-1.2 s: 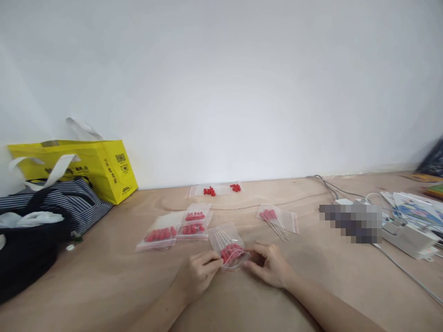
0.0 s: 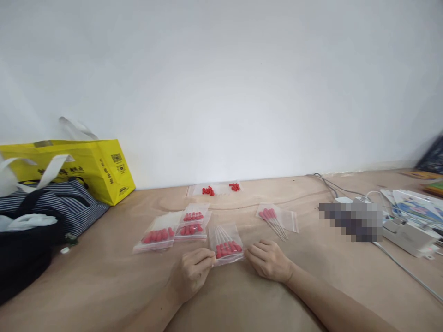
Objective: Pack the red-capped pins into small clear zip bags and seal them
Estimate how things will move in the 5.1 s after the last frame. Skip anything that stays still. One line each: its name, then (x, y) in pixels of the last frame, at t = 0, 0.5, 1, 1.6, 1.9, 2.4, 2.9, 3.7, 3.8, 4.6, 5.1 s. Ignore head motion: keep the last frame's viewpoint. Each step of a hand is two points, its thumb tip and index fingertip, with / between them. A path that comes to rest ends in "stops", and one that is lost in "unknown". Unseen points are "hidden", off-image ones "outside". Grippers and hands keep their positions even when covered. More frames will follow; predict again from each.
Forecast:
clear zip bag of red-capped pins: (226, 243) (227, 243) (227, 243) (225, 241) (225, 241) (223, 242) (227, 241) (227, 238) (227, 236) (224, 221) (226, 222)
clear zip bag: (278, 218) (278, 218) (278, 218) (278, 218) (278, 218) (278, 218) (278, 218) (278, 218) (278, 218) (277, 218) (255, 228)
left hand: (211, 259)/(218, 265) (209, 259)/(217, 260) (212, 259)/(220, 260) (216, 260)/(222, 263) (217, 260)/(223, 264) (213, 256)/(220, 262) (222, 258)/(229, 261) (215, 250)/(220, 255) (215, 246)/(215, 254) (232, 242)/(236, 228) (224, 263)/(229, 245)
right hand: (250, 257)/(246, 258) (251, 257)/(243, 256) (248, 257)/(241, 259) (224, 261)/(223, 262) (225, 261)/(224, 265) (239, 253)/(237, 255) (240, 256)/(238, 259) (248, 252)/(243, 255) (246, 248)/(244, 253) (284, 219)/(290, 210) (267, 224)/(268, 208)

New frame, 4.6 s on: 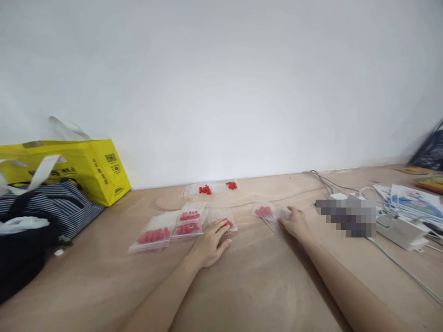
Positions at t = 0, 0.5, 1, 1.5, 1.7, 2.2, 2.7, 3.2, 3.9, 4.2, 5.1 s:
clear zip bag: (273, 216) (249, 226) (232, 280) (226, 281) (225, 281) (226, 263) (226, 256) stops
red-capped pin: hidden hidden (276, 220) (276, 220) (276, 220) (276, 220) (274, 217) (266, 220) (254, 231) (234, 250) (221, 261)
red-capped pin: hidden hidden (273, 220) (273, 220) (273, 220) (273, 220) (272, 218) (262, 224) (250, 224) stops
red-capped pin: hidden hidden (271, 221) (271, 221) (271, 221) (271, 221) (270, 219) (260, 224) (247, 225) stops
red-capped pin: hidden hidden (270, 222) (270, 222) (270, 222) (270, 222) (268, 221) (257, 226) (244, 228) stops
red-capped pin: hidden hidden (268, 224) (268, 224) (268, 224) (268, 224) (266, 222) (253, 227) (242, 230) stops
left hand: (229, 240)/(233, 227) (220, 261)/(224, 243) (228, 275)/(233, 250) unknown
right hand: (280, 217)/(286, 207) (262, 221)/(263, 206) (239, 250)/(242, 254) (240, 253)/(241, 253) (238, 257)/(239, 250) (238, 251)/(236, 261) (268, 218)/(268, 217) (266, 221)/(265, 219) (259, 224)/(263, 216) (241, 246)/(240, 245) (246, 238)/(240, 240)

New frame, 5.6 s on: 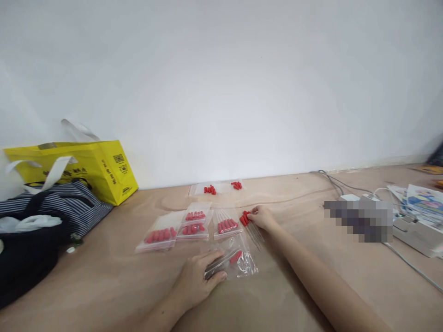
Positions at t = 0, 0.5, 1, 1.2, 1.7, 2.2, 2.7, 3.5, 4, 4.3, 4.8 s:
red-capped pin: (254, 226) (255, 231) (257, 237) (244, 246) (228, 260) hidden hidden hidden hidden hidden hidden
red-capped pin: (252, 228) (252, 228) (252, 228) (252, 228) (252, 228) (252, 223) (269, 235) (235, 260) (228, 261) hidden hidden
left hand: (222, 273)/(226, 255) (222, 271)/(226, 255) (223, 273)/(228, 256) (224, 273)/(229, 255) (225, 274)/(229, 255) (226, 275)/(230, 256) (227, 277)/(232, 257) (228, 280)/(232, 254) stops

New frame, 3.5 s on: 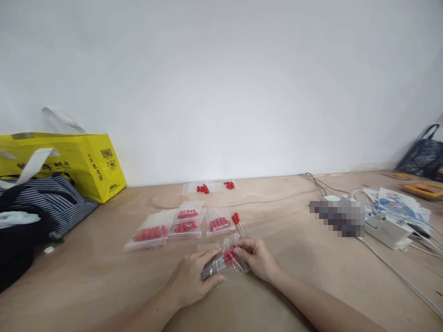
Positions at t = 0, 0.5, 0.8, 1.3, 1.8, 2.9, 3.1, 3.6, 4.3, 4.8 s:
red-capped pin: (242, 228) (242, 228) (242, 228) (240, 226) (258, 223) (252, 240) (244, 244) (235, 254) (222, 259) hidden
right hand: (234, 250)/(231, 253) (233, 247)/(231, 253) (243, 229)/(244, 227) (240, 226)/(239, 227) (250, 221)/(253, 221) (254, 233)/(260, 227) (250, 235)/(249, 234) (237, 254)/(243, 255) (238, 252)/(233, 257) (245, 239)/(244, 238)

